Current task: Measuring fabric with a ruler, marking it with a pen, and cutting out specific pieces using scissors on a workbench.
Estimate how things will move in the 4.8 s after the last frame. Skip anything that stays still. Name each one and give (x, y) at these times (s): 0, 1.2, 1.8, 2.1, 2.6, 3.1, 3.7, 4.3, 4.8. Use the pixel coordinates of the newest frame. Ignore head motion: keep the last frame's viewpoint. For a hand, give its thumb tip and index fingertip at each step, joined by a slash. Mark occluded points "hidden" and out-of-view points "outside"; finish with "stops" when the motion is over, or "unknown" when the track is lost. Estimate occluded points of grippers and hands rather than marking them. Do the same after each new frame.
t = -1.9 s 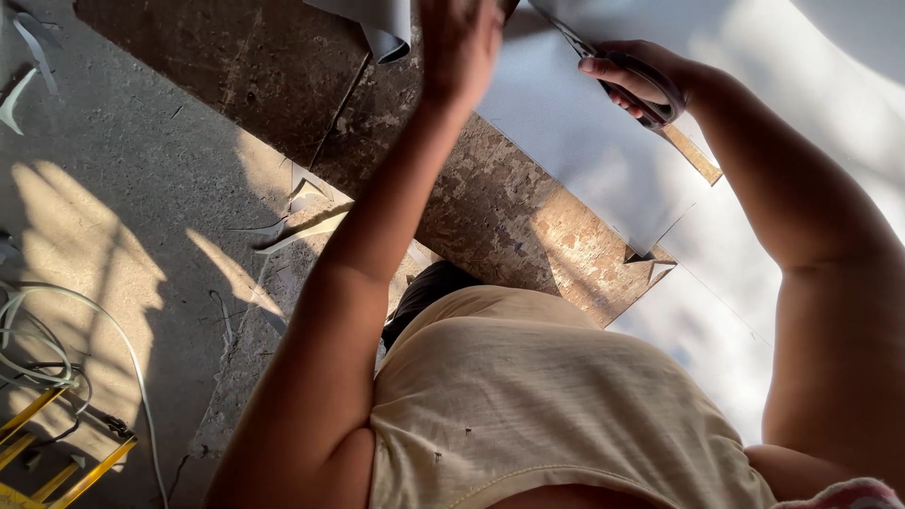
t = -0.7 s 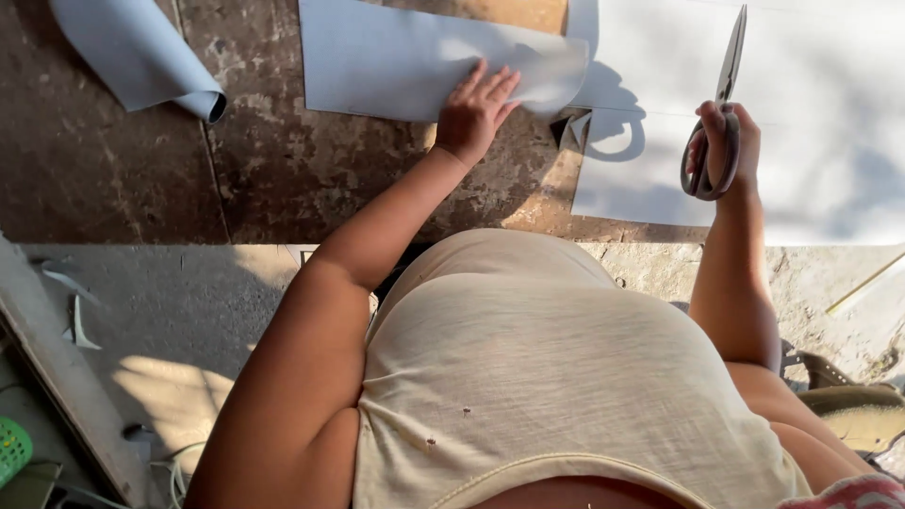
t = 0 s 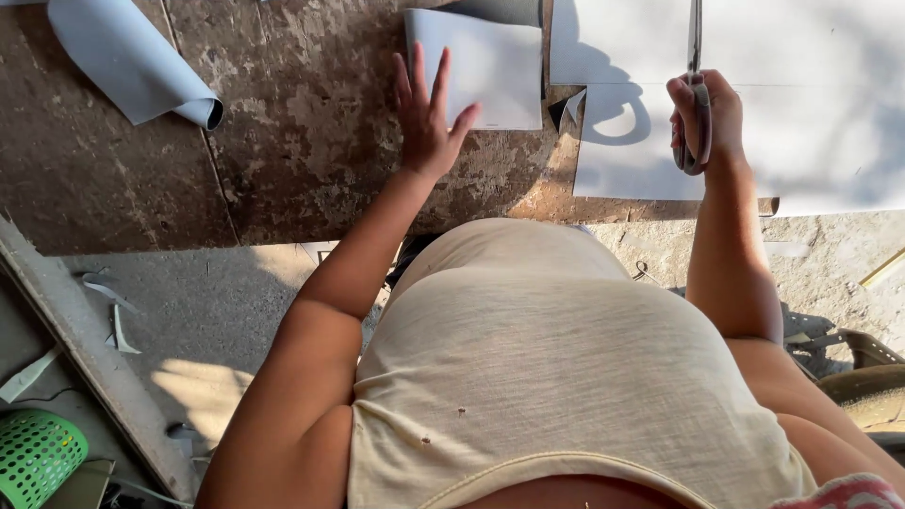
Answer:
scissors with dark handles: (693, 92) (634, 74) (689, 177) (779, 270) (787, 360) (780, 377) (739, 300) (641, 236) (719, 245)
gray fabric strip: (475, 68) (492, 72) (572, 157) (666, 221) (746, 278) (733, 288) (669, 233) (571, 163) (374, 63)
left hand: (467, 103)/(441, 50) (424, 77)/(409, 41) (561, 167)/(562, 159) (671, 229)/(662, 198) (784, 307)/(788, 272) (771, 319)/(782, 290) (707, 258)/(726, 219) (598, 192)/(612, 118) (533, 32)/outside
right hand: (673, 85)/(676, 92) (582, 60)/(627, 30) (638, 170)/(683, 132) (737, 245)/(790, 230) (772, 377)/(765, 326) (758, 390)/(753, 360) (700, 322)/(722, 288) (650, 245)/(666, 237) (769, 239)/(696, 225)

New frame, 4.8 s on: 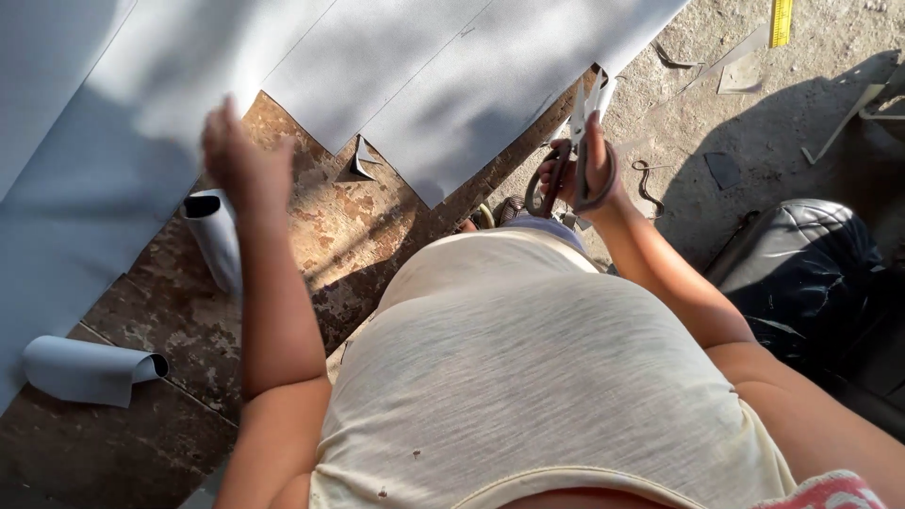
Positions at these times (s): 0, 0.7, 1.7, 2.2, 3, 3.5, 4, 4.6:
scissors with dark handles: (578, 148) (581, 99) (624, 60) (698, 37) outside outside outside outside
large gray fabric sheet: (452, 78) (452, 78) (452, 78) outside outside outside outside outside
left hand: (295, 138)/(233, 100) (504, 118)/(517, 100) (498, 107)/(510, 93) (641, 38)/(632, 8) outside outside outside outside
right hand: (601, 113)/(554, 144) (608, 59)/(559, 87) (663, 6)/(611, 47) (678, 28)/(681, 50) outside/(673, 7) outside outside outside

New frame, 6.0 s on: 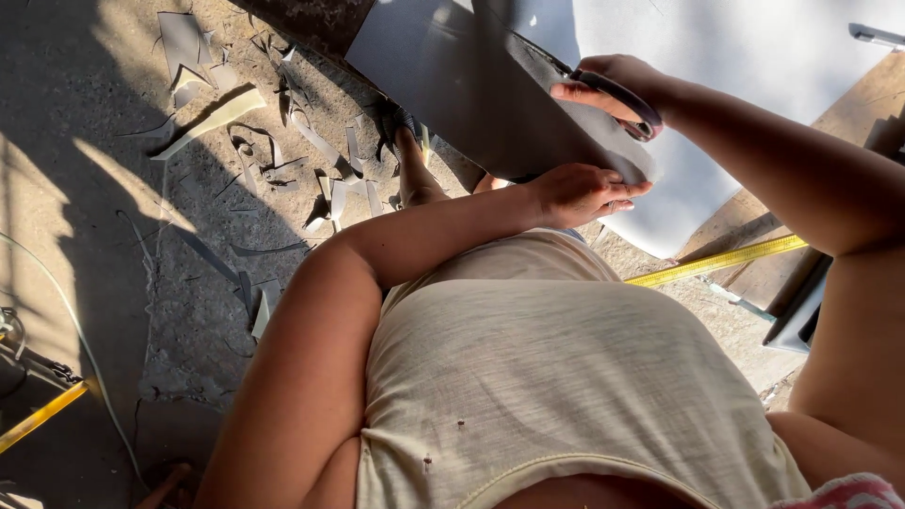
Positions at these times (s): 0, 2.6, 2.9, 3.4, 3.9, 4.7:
scissors with dark handles: (594, 85) (586, 297) (593, 269) (596, 207) (615, 173) (639, 96)
gray fabric strip: (488, 96) hidden outside (483, 28) outside (509, 6)
right hand: (545, 82)/(585, 97) (614, 277)/(593, 278) (610, 248)/(599, 249) (587, 173)/(602, 185) (595, 145)/(614, 158) (612, 72)/(635, 77)

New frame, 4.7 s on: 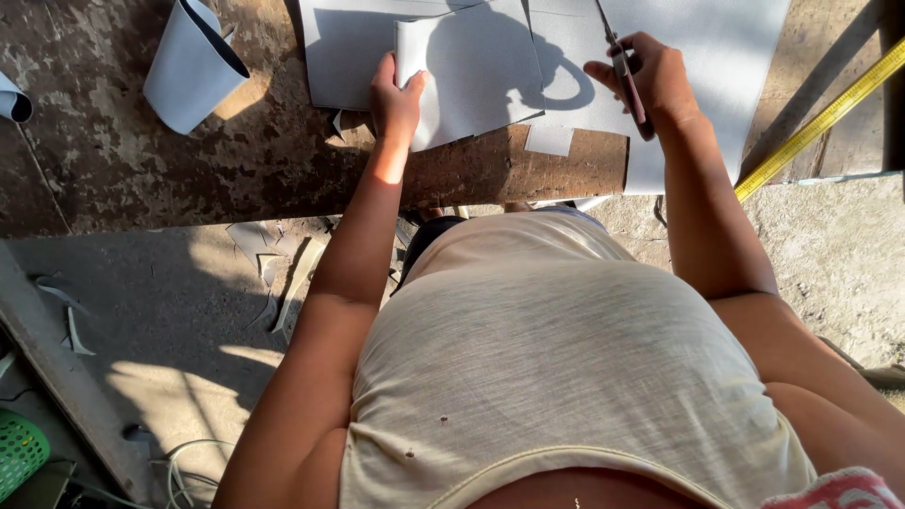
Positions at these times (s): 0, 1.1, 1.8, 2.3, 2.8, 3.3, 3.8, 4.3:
scissors with dark handles: (624, 71) (537, 124) (410, 199) (397, 205) (401, 203) (414, 193) (575, 205) (567, 173)
gray fabric strip: (470, 73) (438, 136) (354, 133) (333, 140) (312, 165) (301, 177) (139, 74) (139, 74)
large gray fabric sheet: (608, 57) (608, 57) (608, 57) (608, 57) (608, 57) (608, 57) (608, 57) (531, 87)
left hand: (421, 72)/(411, 65) (412, 131)/(421, 105) (333, 129)/(278, 81) (306, 131)/(253, 87) (287, 140)/(248, 99) (282, 157)/(254, 119) (301, 39)/(224, 12) (557, 101)/(562, 101)
right hand: (586, 69)/(610, 57) (486, 123)/(512, 73) (375, 227)/(399, 175) (363, 234)/(397, 200) (368, 245)/(392, 186) (375, 218)/(402, 179) (570, 175)/(554, 200) (566, 148)/(544, 173)

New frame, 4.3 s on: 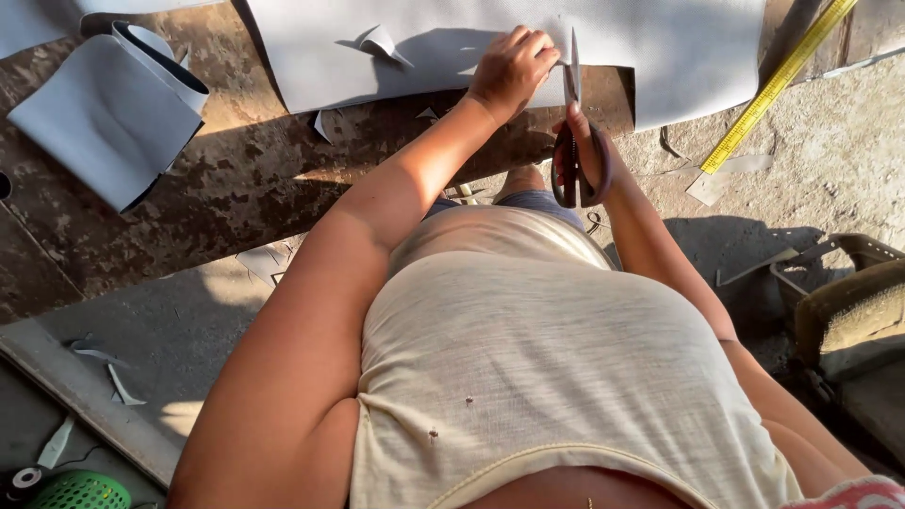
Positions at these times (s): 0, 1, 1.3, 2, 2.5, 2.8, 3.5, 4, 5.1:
scissors with dark handles: (577, 127) (583, 51) (593, 31) outside outside outside outside outside outside
gray fabric strip: hidden hidden (426, 37) (426, 56) (446, 45) (449, 41) (442, 62) (426, 77) (399, 93)
large gray fabric sheet: (523, 42) outside outside stops
left hand: (548, 51)/(553, 50) (557, 62)/(550, 63) (529, 53)/(544, 51) (561, 22)/outside (567, 19)/outside (567, 19)/outside (576, 45)/(584, 13) (567, 78)/(575, 42) (290, 174)/(267, 163)
right hand: (572, 101)/(550, 133) (568, 18)/(578, 63) outside/(578, 46) outside outside outside (464, 12)/outside (396, 36)/(426, 8) outside

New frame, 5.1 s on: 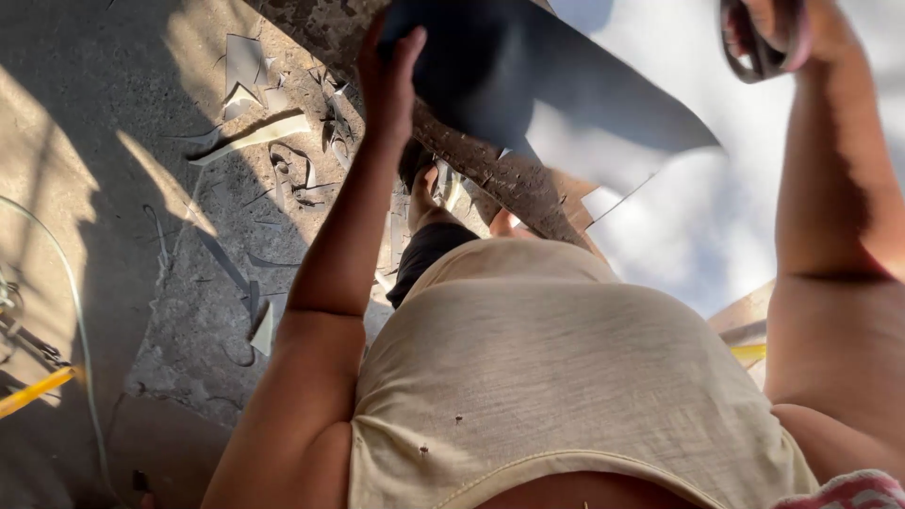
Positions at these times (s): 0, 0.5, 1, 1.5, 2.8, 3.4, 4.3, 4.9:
scissors with dark handles: (761, 31) (693, 175) (634, 181) (633, 150) (605, 165) (540, 185) (532, 177) (555, 179)
gray fabric strip: (544, 88) (523, 73) (530, 96) (527, 79) (542, 100) (551, 81) (534, 67) (537, 71)
left hand: (419, 31)/(409, 3) (539, 78)/(544, 31) (498, 73)/(498, 35) (484, 42)/(498, 13) (538, 73)/(547, 79) (557, 70)/(544, 33) (547, 51)/outside (546, 64)/outside
right hand: outside/(816, 11) (689, 144)/(678, 165) (620, 159)/(622, 172) (608, 101)/(655, 75) (562, 126)/(613, 95) (505, 178)/(548, 149) (481, 184)/(531, 150) (505, 184)/(542, 166)

